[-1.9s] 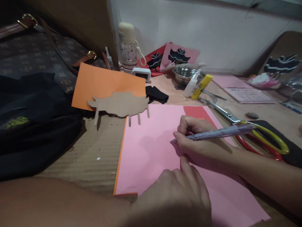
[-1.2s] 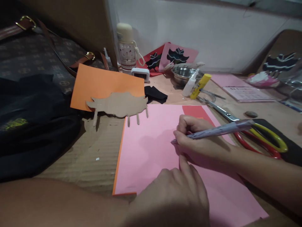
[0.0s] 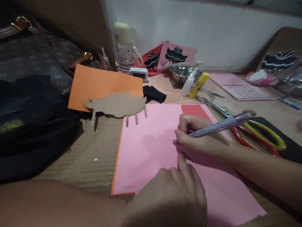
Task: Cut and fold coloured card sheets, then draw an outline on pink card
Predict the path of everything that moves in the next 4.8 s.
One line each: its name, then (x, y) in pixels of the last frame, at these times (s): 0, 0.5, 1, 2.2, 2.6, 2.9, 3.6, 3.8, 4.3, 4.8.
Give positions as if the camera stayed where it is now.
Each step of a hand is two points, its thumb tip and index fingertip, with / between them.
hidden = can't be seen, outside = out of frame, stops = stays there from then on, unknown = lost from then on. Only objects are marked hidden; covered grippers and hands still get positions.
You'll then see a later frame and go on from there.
purple mechanical pencil: (213, 128) (216, 127) (226, 132) (224, 132) (231, 129) (227, 131) (228, 131) (228, 130) (231, 129) (229, 132)
left hand: (201, 189)/(185, 164) (199, 190)/(186, 167) (198, 191)/(189, 168) (199, 192)/(188, 168) (203, 193)/(189, 169) (200, 192)/(188, 169) (197, 192)/(188, 169) (194, 191)/(188, 168) (190, 187)/(187, 167) (188, 187)/(187, 168)
right hand: (173, 133)/(186, 136) (179, 133)/(188, 136) (182, 131)/(197, 136) (185, 130)/(195, 136) (188, 127)/(201, 133) (186, 130)/(198, 135) (189, 130)/(200, 134) (189, 131)/(200, 135) (188, 130)/(202, 134) (187, 132)/(200, 136)

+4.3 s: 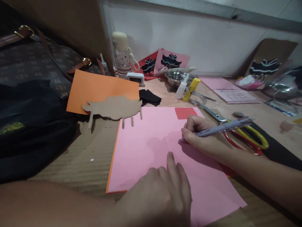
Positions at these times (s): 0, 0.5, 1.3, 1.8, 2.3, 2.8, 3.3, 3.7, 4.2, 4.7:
purple mechanical pencil: (216, 130) (214, 132) (217, 126) (206, 133) (204, 126) (212, 114) (208, 128) (204, 116) (200, 127) (199, 130)
left hand: (180, 184)/(178, 166) (179, 184)/(179, 166) (185, 190)/(178, 165) (199, 201)/(184, 161) (202, 202)/(180, 161) (196, 193)/(180, 161) (168, 176)/(179, 162) (185, 190)/(180, 163) (181, 184)/(178, 163) (184, 183)/(179, 162)
right hand: (180, 131)/(192, 134) (179, 133)/(190, 136) (181, 127)/(193, 132) (167, 130)/(177, 130) (171, 123)/(182, 129) (186, 106)/(192, 115) (172, 126)/(177, 130) (176, 111)/(189, 118) (169, 125)/(181, 130) (166, 127)/(179, 133)

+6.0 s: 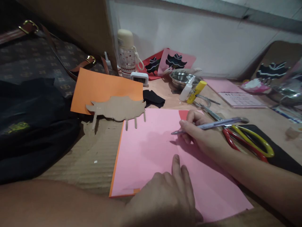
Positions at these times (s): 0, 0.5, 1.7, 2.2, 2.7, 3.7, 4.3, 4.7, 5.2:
purple mechanical pencil: (209, 126) (212, 116) (217, 114) hidden hidden (180, 150) (173, 146) (174, 146) (177, 140)
small grey eraser: (244, 120) (244, 120) hidden hidden hidden (169, 148) (165, 140) (165, 140) (166, 137)
left hand: (203, 203)/(181, 167) (200, 204)/(182, 166) (201, 206)/(184, 167) (196, 207)/(185, 168) (197, 208)/(186, 168) (200, 197)/(186, 167) stops
right hand: (177, 121)/(190, 130) (188, 108)/(195, 117) (213, 101)/(204, 104) unknown

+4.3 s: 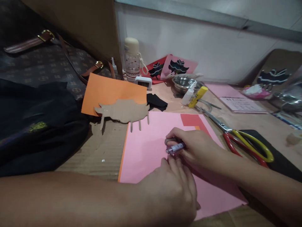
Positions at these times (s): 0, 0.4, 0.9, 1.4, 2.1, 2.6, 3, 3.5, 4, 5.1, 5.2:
purple mechanical pencil: (176, 148) (176, 148) (180, 143) (178, 145) (215, 121) (206, 127) (210, 127) (208, 133) (202, 131) (199, 132) (197, 132)
small grey eraser: (168, 142) (168, 142) (169, 139) (169, 142) (174, 126) stops
left hand: (201, 198)/(188, 166) (200, 199)/(188, 166) (201, 197)/(188, 166) (199, 197)/(189, 167) (201, 199)/(187, 166) (200, 197)/(188, 167) (199, 195)/(186, 166) (200, 193)/(187, 165) (199, 194)/(186, 165) stops
right hand: (176, 147)/(170, 142) (176, 147)/(169, 143) (176, 142)/(170, 139) (176, 145)/(170, 141) (185, 117)/(175, 122) (195, 111)/(176, 131) (182, 116)/(173, 126) (171, 131)/(181, 133) (169, 134)/(179, 136) (166, 136)/(178, 138) (166, 135)/(179, 138)

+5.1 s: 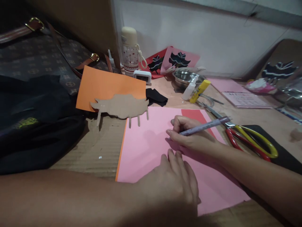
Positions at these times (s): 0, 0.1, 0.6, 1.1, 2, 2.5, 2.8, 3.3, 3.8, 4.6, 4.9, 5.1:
purple mechanical pencil: (201, 128) (199, 128) (221, 111) (218, 119) (214, 115) (221, 114) (221, 116) (220, 118) (205, 133) (203, 134) stops
large pink card sheet: (174, 155) (174, 155) (174, 155) (174, 155) (174, 155) (174, 160) (174, 164) (175, 161) stops
left hand: (200, 190)/(187, 162) (200, 190)/(187, 162) (200, 190)/(187, 163) (199, 189)/(187, 163) (198, 189)/(187, 163) (197, 192)/(185, 167) (183, 187)/(184, 173) (187, 188)/(185, 169) (195, 191)/(185, 167) stops
right hand: (166, 132)/(178, 135) (166, 131)/(179, 134) (188, 104)/(194, 114) (181, 113)/(190, 117) (188, 105)/(189, 120) (189, 106)/(193, 115) (190, 106)/(192, 116) (188, 109)/(191, 119) (170, 132)/(183, 136) (169, 132)/(181, 136) stops

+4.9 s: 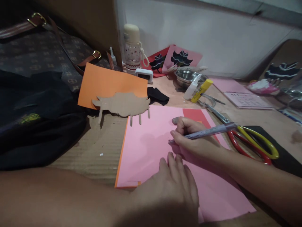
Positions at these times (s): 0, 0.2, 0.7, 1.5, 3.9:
purple mechanical pencil: (203, 134) (203, 134) (204, 134) (210, 120) (194, 124)
left hand: (194, 190)/(186, 165) (196, 192)/(186, 165) (194, 189)/(187, 165) (196, 193)/(187, 167) (177, 179)/(188, 172)
right hand: (170, 132)/(182, 136) (169, 133)/(182, 137) (170, 134)/(183, 138) (180, 115)/(190, 123) (195, 112)/(186, 113)

